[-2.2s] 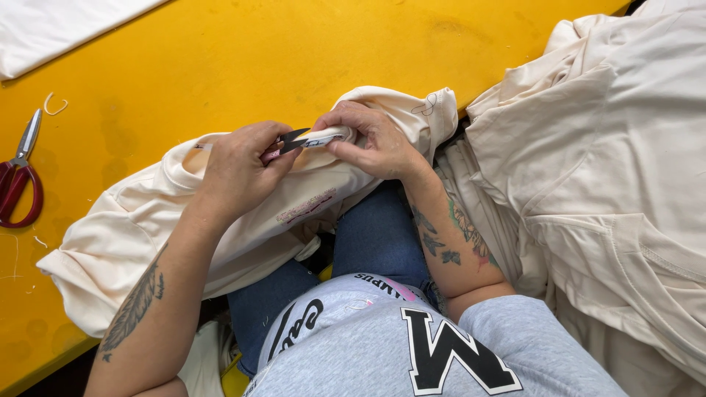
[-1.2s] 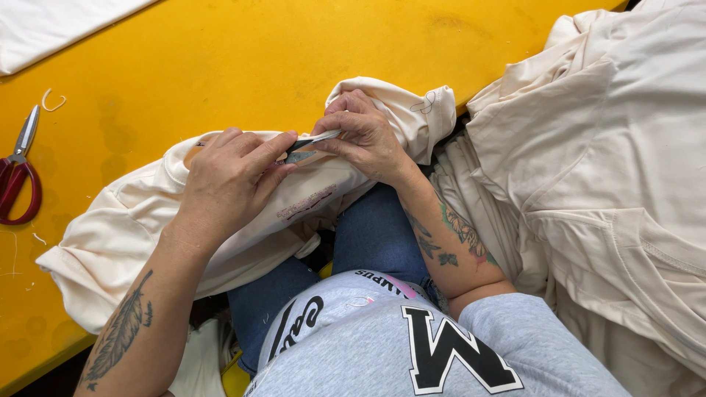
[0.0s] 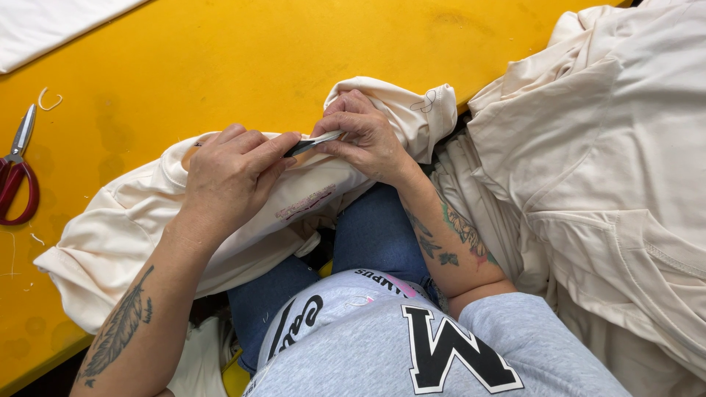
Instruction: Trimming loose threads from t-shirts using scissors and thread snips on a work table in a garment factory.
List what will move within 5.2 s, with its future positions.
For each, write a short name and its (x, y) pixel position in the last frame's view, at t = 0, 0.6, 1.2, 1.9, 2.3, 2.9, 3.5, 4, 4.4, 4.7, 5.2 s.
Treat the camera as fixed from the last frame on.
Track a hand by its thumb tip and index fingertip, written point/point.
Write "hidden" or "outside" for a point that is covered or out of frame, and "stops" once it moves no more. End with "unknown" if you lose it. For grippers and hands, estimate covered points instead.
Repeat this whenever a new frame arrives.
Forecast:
cream FUBU t-shirt: (281, 206) (282, 206) (282, 207) (281, 207) (283, 206) (282, 207) (282, 207) (281, 207) (281, 207) (280, 206) (254, 208)
pink thread snips: (291, 150) (293, 156) (294, 150) (291, 150) (295, 150) (294, 150) (285, 147) (293, 152) (293, 153) (276, 145) (62, 170)
left hand: (290, 154)/(297, 137) (296, 162)/(303, 141) (294, 155)/(300, 135) (289, 153)/(295, 136) (292, 154)/(300, 138) (292, 154)/(300, 138) (287, 152)/(293, 135) (291, 155)/(297, 139) (291, 158)/(297, 142) (278, 153)/(282, 134) (86, 173)/(49, 144)
right hand: (310, 146)/(313, 135) (311, 147)/(312, 135) (310, 147)/(311, 135) (311, 147)/(312, 137) (310, 148)/(311, 138) (310, 147)/(312, 137) (308, 151)/(309, 141) (310, 150)/(311, 140) (309, 151)/(310, 141) (308, 151)/(309, 141) (320, 124)/(308, 121)

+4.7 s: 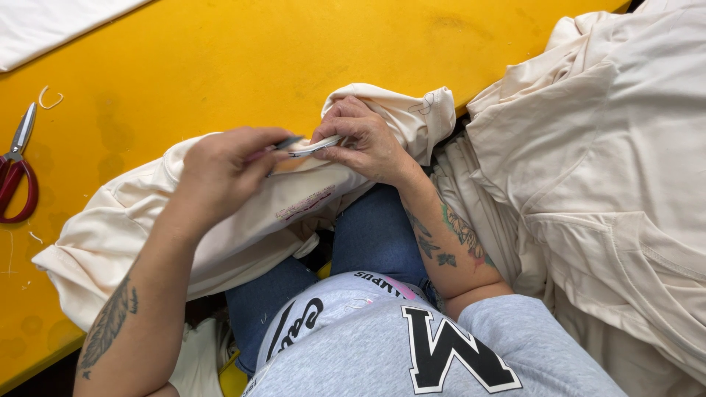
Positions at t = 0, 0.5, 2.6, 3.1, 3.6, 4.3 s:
cream FUBU t-shirt: (281, 206) (255, 208) (176, 9) (285, 90) (280, 75) (289, 81)
pink thread snips: (278, 147) (65, 169) (50, 182) stops
left hand: (280, 155)/(284, 135) (89, 173)/(52, 143) outside (94, 191)/(92, 186) (94, 189)/(96, 166) (109, 194)/(105, 191)
right hand: (309, 153)/(311, 142) (322, 126)/(309, 123) outside (153, 163)/(166, 158) (85, 125)/(108, 141) (127, 64)/(129, 75)

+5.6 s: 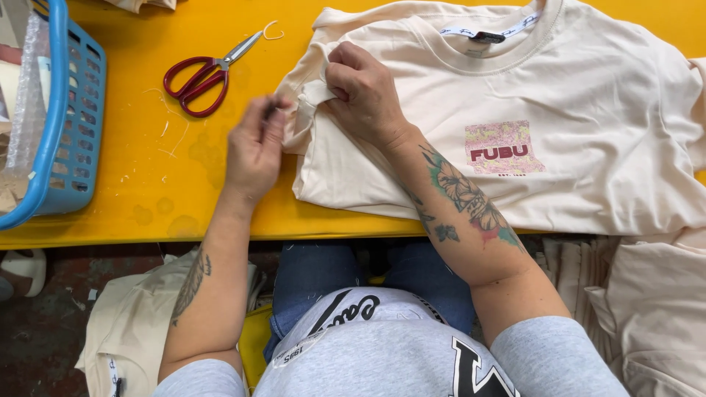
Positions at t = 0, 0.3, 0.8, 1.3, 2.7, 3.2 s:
pink thread snips: (270, 110) (276, 103) (294, 107) (294, 107) (241, 119) (240, 120)
left hand: (281, 115)/(287, 106) (278, 116)/(275, 93) (296, 120)/(292, 99) (296, 120)/(290, 103) (268, 110)/(265, 109) (275, 111)/(268, 114)
right hand: (339, 98)/(350, 93) (331, 88)/(343, 93) (330, 93)/(339, 94) (331, 95)/(342, 97) (324, 62)/(331, 77) (328, 55)/(339, 76)

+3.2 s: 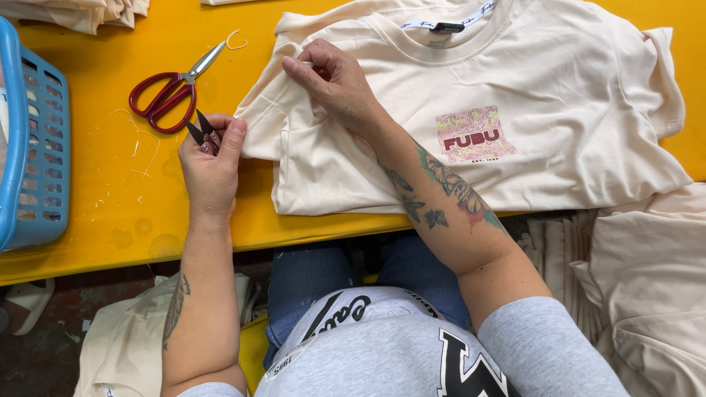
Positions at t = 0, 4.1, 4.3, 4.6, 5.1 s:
cream FUBU t-shirt: (463, 110) (393, 144) (375, 153) (462, 107) (439, 123)
pink thread snips: (206, 135) (266, 139) (211, 150) (173, 155) (235, 146)
left hand: (241, 122)/(236, 126) (263, 142)/(260, 137) (215, 139)/(214, 140) (177, 125)/(187, 131) (245, 116)/(246, 124)

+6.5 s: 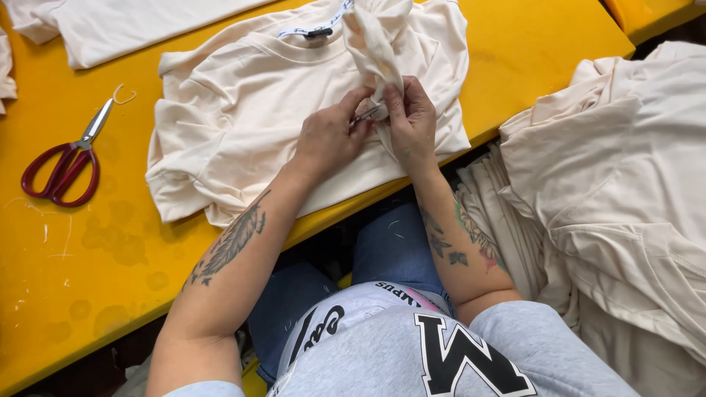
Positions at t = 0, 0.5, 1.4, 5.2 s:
cream FUBU t-shirt: (303, 116) (298, 116) (300, 113) (281, 54)
pink thread snips: (360, 119) (330, 93) (364, 107) (214, 125)
left hand: (367, 122)/(369, 97) (354, 92)/(348, 93) (369, 118)/(368, 85) unknown
right hand: (388, 87)/(383, 95) (372, 105)/(375, 117) (433, 92)/(429, 87) (247, 59)/(245, 56)

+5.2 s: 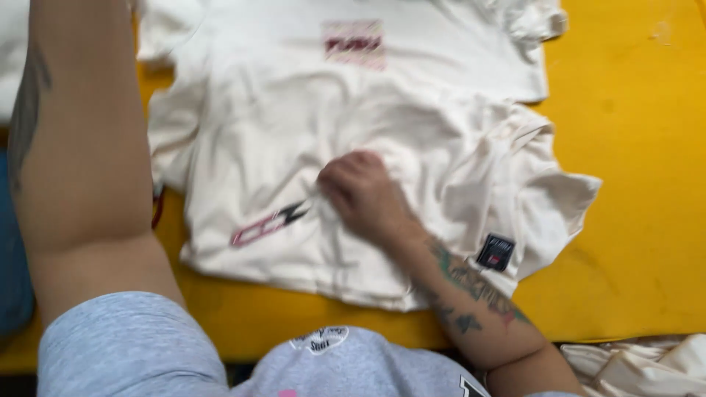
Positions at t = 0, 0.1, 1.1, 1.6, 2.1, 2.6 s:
right hand: (323, 187)/(323, 182) (317, 193)/(315, 189) (336, 166)/(338, 167) (339, 164)/(341, 165) (497, 291)/(510, 291) (561, 301)/(565, 302)

